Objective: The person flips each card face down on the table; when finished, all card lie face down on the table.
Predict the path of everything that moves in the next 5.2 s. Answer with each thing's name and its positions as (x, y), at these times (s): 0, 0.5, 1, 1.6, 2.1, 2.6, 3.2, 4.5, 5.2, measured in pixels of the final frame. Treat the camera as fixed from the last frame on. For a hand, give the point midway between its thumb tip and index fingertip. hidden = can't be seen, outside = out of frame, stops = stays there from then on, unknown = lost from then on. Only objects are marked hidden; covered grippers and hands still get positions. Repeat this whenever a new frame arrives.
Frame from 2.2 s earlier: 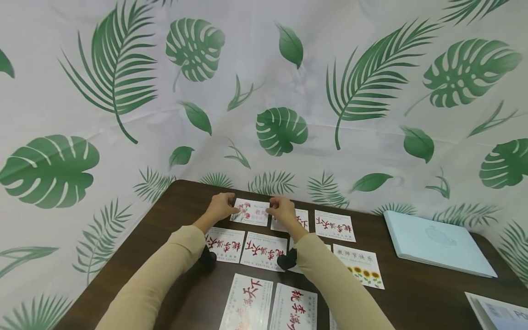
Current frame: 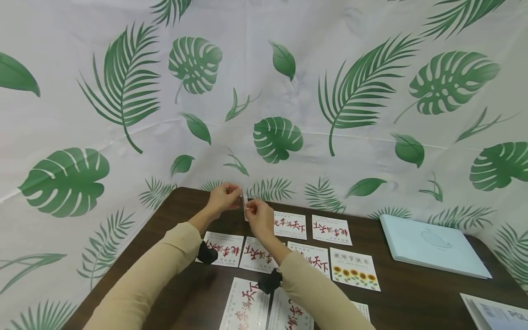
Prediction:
pink floral greeting card: (244, 205) (243, 203) (239, 215) stops
red calligraphy card: (288, 225) (288, 225) (288, 225) (288, 225) (288, 224) (288, 223) (288, 221) (293, 213) (285, 211)
left hand: (242, 191) (231, 204) (228, 215) (230, 214) (229, 214) (235, 208) (276, 208) (279, 202) (270, 212)
right hand: (250, 208) (261, 211) (257, 222) (263, 217) (305, 216) (306, 218) (308, 215) (294, 214) (303, 219)

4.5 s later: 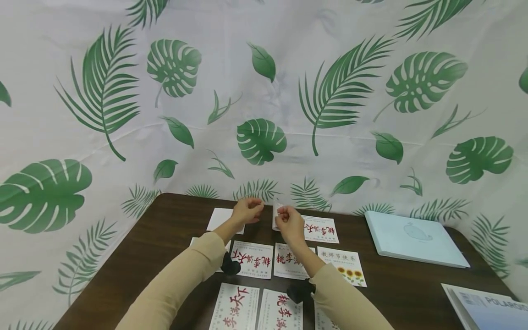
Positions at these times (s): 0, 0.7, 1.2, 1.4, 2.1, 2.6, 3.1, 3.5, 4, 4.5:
red calligraphy card: (277, 215) (270, 213) (269, 224) stops
left hand: (265, 204) (256, 215) (256, 225) (256, 226) (257, 221) (286, 216) (305, 216) (305, 215) (302, 213) (308, 209)
right hand: (280, 215) (289, 219) (289, 227) (289, 228) (335, 222) (338, 223) (338, 220) (338, 220) (314, 224) (312, 224)

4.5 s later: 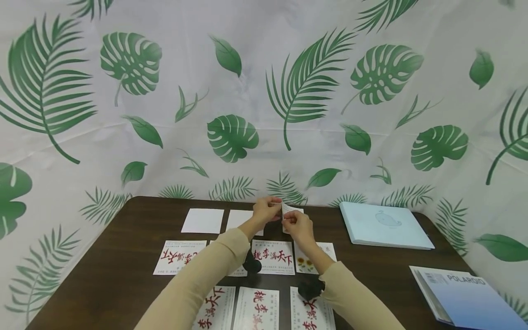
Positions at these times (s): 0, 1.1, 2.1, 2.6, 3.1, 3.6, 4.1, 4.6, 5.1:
red calligraphy card: (181, 258) (181, 258) (181, 258) (181, 258) (181, 258) (181, 258) (175, 255) (174, 253) (167, 248)
left hand: (283, 204) (278, 215) (278, 227) (278, 225) (216, 223) (170, 240) (170, 242) (168, 240) (165, 230)
right hand: (287, 219) (312, 216) (314, 228) (311, 222) (250, 227) (209, 238) (206, 241) (205, 238) (185, 245)

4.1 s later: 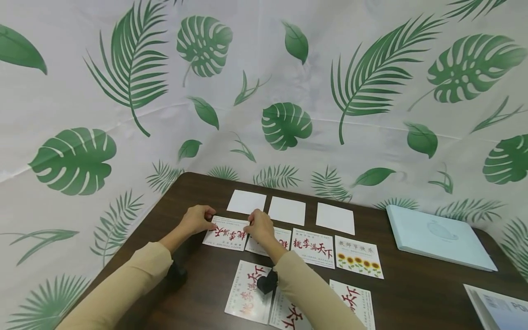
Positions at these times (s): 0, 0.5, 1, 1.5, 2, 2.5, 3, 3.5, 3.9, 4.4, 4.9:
red calligraphy card: (226, 233) (226, 231) (221, 226) (227, 220) (234, 215) (225, 221) (221, 230) stops
left hand: (218, 221) (216, 218) (215, 209) (224, 205) (228, 202) (213, 213) (211, 222) (212, 223) (211, 224) (214, 219) (257, 219)
right hand: (250, 224) (249, 221) (233, 225) (223, 223) (243, 214) (245, 223) (243, 233) (255, 223) (289, 230) (292, 230) (293, 227)

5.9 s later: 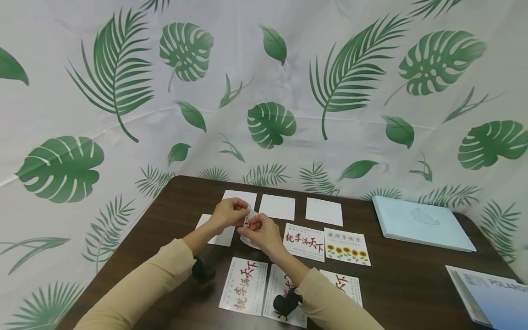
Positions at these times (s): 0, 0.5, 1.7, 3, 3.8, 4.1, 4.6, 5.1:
red calligraphy card: (248, 225) (259, 216) (257, 234) stops
red calligraphy card: (304, 242) (304, 242) (304, 242) (304, 240) (303, 237) (300, 237) (298, 230) (304, 223)
left hand: (251, 210) (257, 215) (242, 234) (254, 225) (289, 221) (287, 219) (291, 219) (299, 225)
right hand: (247, 227) (265, 221) (277, 241) (323, 234) (322, 228) (309, 231) (291, 236) (314, 225)

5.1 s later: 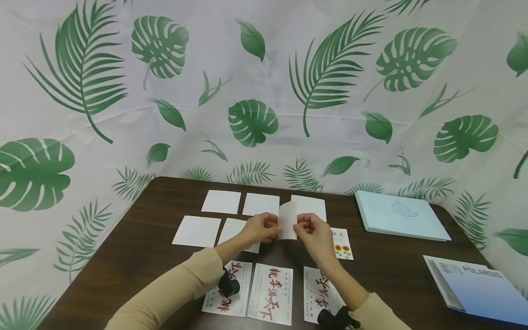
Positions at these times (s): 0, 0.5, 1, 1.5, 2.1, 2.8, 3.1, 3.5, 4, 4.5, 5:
red calligraphy card: (287, 221) (289, 225) (286, 241) (286, 242) (291, 243) stops
sunflower greeting card: (338, 244) (338, 244) (338, 244) (338, 244) (333, 239) (337, 235) (338, 235) (339, 237) (335, 231) (350, 227) (346, 218)
left hand: (283, 223) (272, 227) (269, 241) (269, 241) (276, 234) (315, 222) (316, 222) (317, 222) (320, 220) (328, 216) (325, 222)
right hand: (297, 223) (310, 230) (309, 246) (319, 237) (348, 232) (354, 227) (355, 227) (354, 229) (323, 236) (348, 231) (364, 228)

